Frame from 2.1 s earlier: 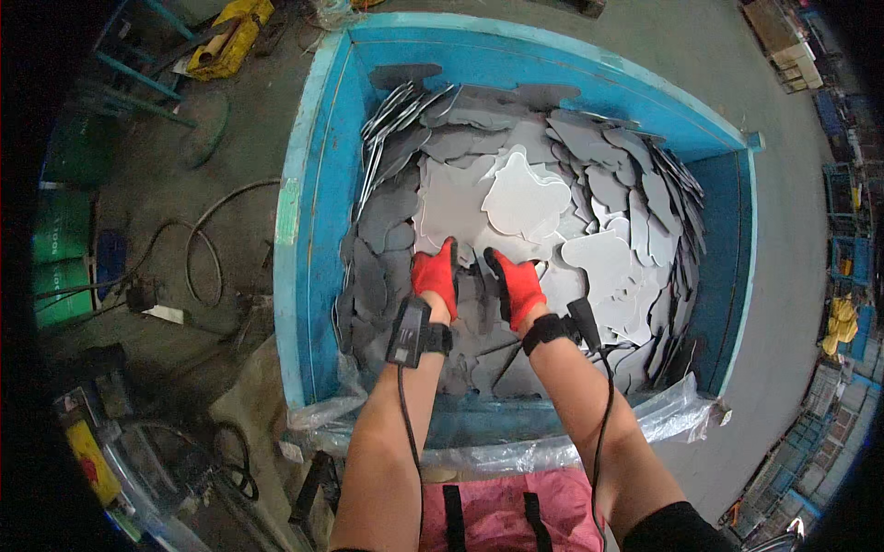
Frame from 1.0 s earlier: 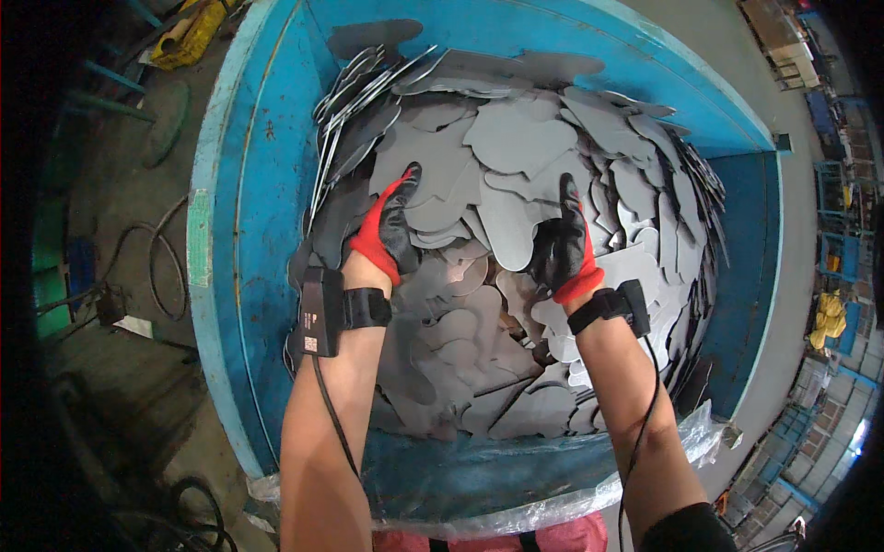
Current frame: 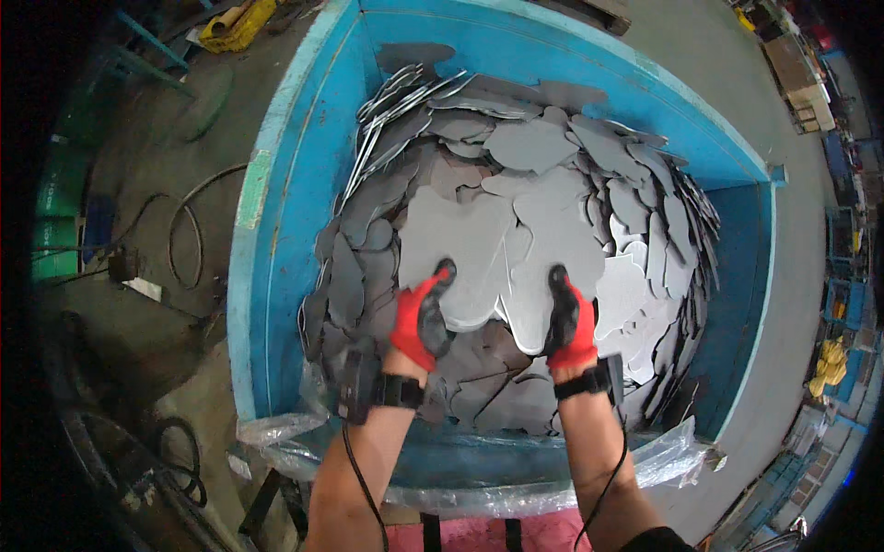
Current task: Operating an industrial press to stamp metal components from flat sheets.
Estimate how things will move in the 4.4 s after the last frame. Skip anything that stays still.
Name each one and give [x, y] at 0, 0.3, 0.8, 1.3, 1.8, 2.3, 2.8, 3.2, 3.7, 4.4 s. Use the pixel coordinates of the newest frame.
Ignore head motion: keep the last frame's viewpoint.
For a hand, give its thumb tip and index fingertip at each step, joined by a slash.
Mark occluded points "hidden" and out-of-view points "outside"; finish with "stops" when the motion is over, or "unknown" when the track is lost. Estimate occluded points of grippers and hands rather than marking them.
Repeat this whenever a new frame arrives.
bunch of flat grey metal blanks: [500, 255] [522, 369] outside hidden hidden hidden hidden hidden hidden hidden
left hand: [437, 280]/[449, 273] [446, 437]/[448, 409] outside unknown
right hand: [558, 271]/[547, 293] [609, 397]/[601, 382] unknown

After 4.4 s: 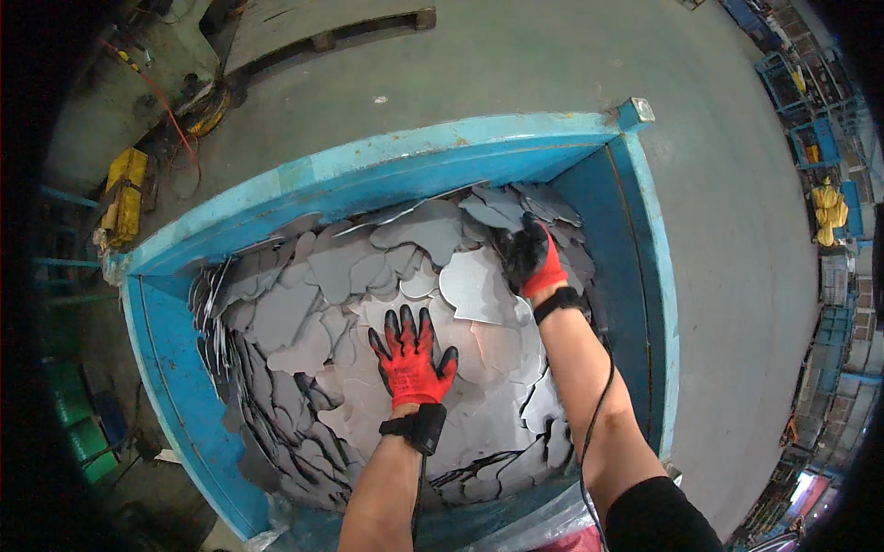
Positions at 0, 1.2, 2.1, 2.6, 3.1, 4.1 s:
bunch of flat grey metal blanks: [435, 373] [435, 373] [428, 368] [426, 379] [409, 380] [399, 380]
left hand: [451, 355]/[424, 313] [447, 360]/[422, 315] [478, 342]/[433, 328] [476, 350]/[426, 325] [388, 427]/[340, 428] [311, 436]/[322, 413]
right hand: [528, 210]/[506, 206] [502, 210]/[484, 223] [514, 375]/[528, 376] [487, 334]/[544, 310] [454, 383]/[494, 346] [441, 408]/[450, 398]

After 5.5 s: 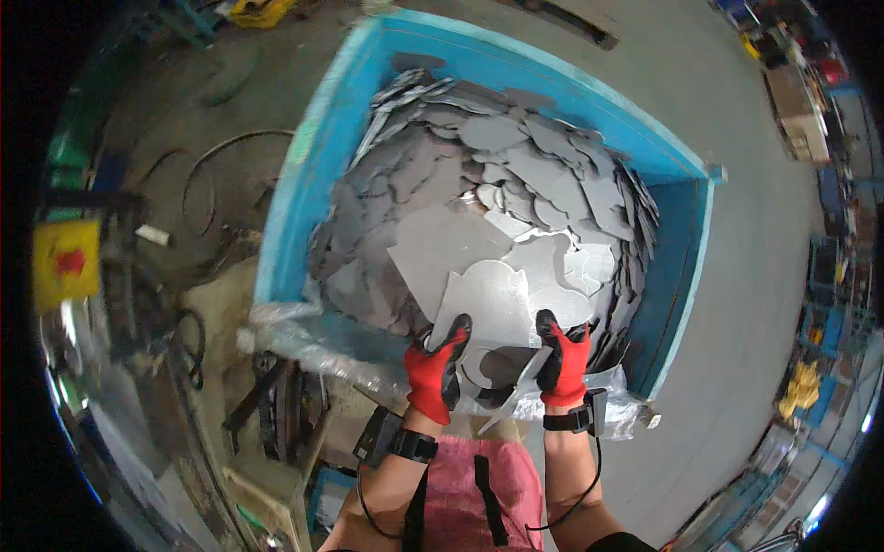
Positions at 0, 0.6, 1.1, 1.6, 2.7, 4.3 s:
bunch of flat grey metal blanks: [490, 283] [305, 418] [145, 468] [153, 468] [141, 456] [141, 456]
bunch of flat grey metal blanks: hidden hidden hidden hidden [357, 344] [391, 249]
left hand: [464, 330]/[455, 317] [316, 517]/[304, 477] [163, 523]/[165, 510] [175, 511]/[146, 501] [164, 477]/[137, 470] [385, 260]/[348, 253]
right hand: [547, 324]/[559, 305] [454, 440]/[447, 405] [112, 470]/[108, 456] [133, 448]/[115, 413] [442, 441]/[449, 408] [406, 296]/[401, 268]

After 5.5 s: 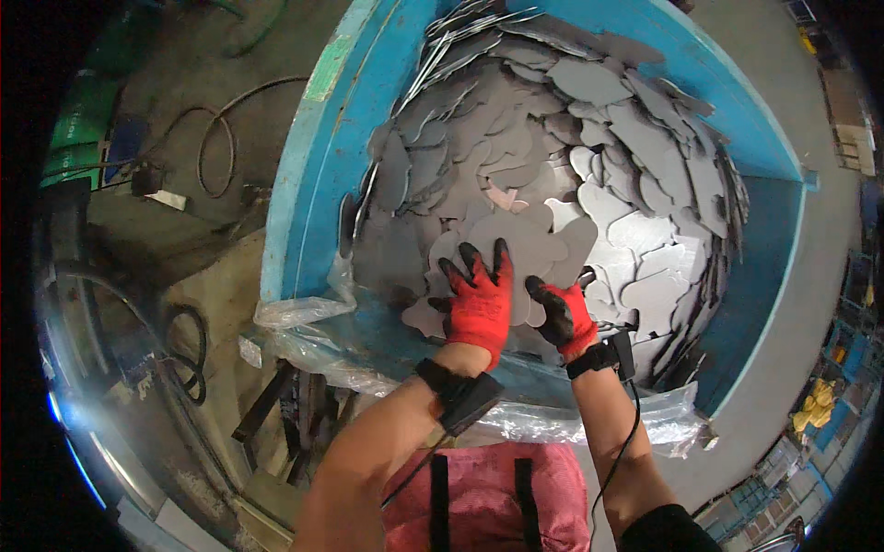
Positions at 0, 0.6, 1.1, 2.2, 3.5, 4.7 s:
bunch of flat grey metal blanks: [508, 259] [521, 263] [507, 255] hidden hidden [143, 525]
bunch of flat grey metal blanks: hidden hidden hidden hidden [495, 242] [224, 523]
left hand: [491, 299]/[498, 246] [467, 276]/[407, 271] [477, 264]/[428, 260] outside/[179, 549] [472, 234]/[470, 254] outside/[257, 551]
right hand: [525, 297]/[527, 273] [537, 298]/[541, 275] [510, 293]/[509, 279] outside [491, 238]/[536, 220] [283, 545]/[266, 509]

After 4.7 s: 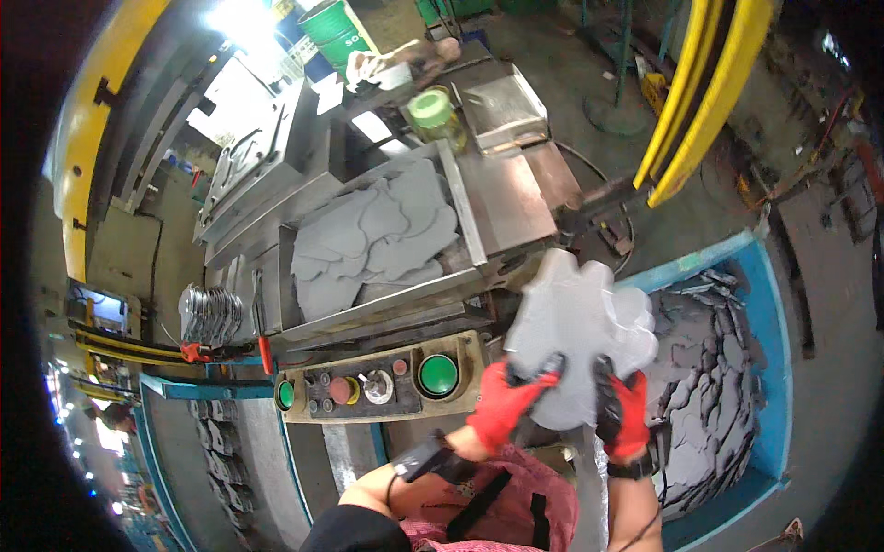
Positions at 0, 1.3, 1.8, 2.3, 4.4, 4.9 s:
bunch of flat grey metal blanks: [577, 335] hidden hidden hidden [348, 221] hidden
small stack of dark grey metal blanks: hidden [661, 315] [644, 318] [650, 316] [301, 282] [319, 267]
small stack of light grey metal blanks: hidden [672, 360] [672, 360] [675, 354] [440, 223] [410, 218]
left hand: [554, 376]/[540, 362] [642, 319]/[640, 332] [631, 301]/[636, 311] [639, 298]/[646, 303] [291, 313]/[291, 297] [294, 282]/[256, 259]
right hand: [601, 370]/[607, 353] [665, 363]/[661, 360] [664, 344]/[667, 346] [653, 335]/[652, 331] [435, 249]/[430, 237] [436, 233]/[472, 204]

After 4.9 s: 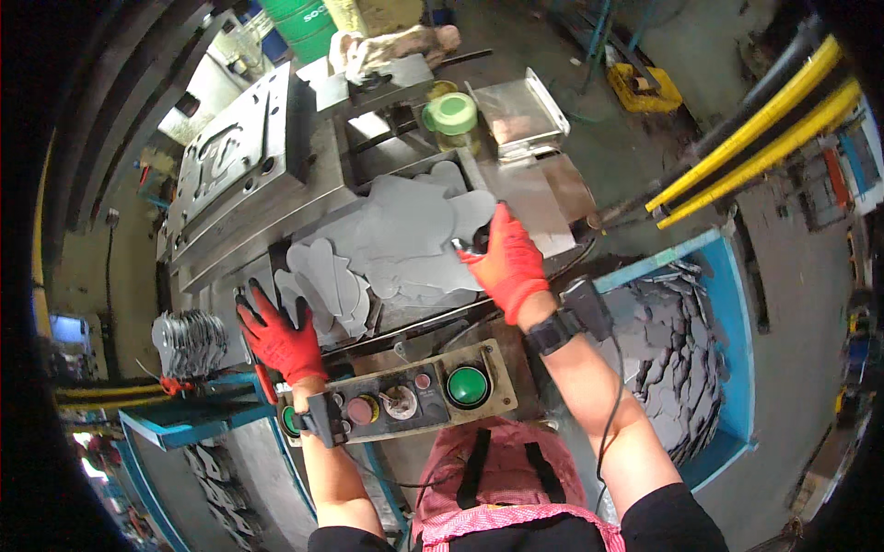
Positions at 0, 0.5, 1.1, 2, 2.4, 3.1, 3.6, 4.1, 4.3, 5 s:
small stack of dark grey metal blanks: [325, 287] [311, 256] [311, 256] [311, 256] [311, 256] [311, 256] [311, 256] [311, 256] [311, 256] hidden
small stack of light grey metal blanks: [421, 228] [395, 218] [395, 218] [395, 218] [395, 218] [395, 218] [395, 218] [395, 218] [395, 218] hidden
bunch of flat grey metal blanks: hidden [660, 407] [660, 407] [669, 412] [655, 413] [649, 403] [645, 410] [677, 408] [645, 397] [335, 269]
left hand: [298, 307]/[253, 288] [380, 239]/[375, 202] [655, 400]/[644, 392] [657, 416]/[656, 411] [639, 417]/[640, 410] [638, 396]/[632, 391] [637, 407]/[638, 401] [645, 422]/[634, 410] [616, 421]/[615, 411] [304, 295]/[273, 286]
right hand: [462, 249]/[498, 219] [581, 315]/[607, 296] [647, 437]/[650, 446] [658, 423]/[666, 432] [666, 444]/[672, 454] [651, 419]/[667, 428] [644, 422]/[649, 428] [687, 427]/[716, 406] [670, 397]/[704, 348] [366, 247]/[365, 205]

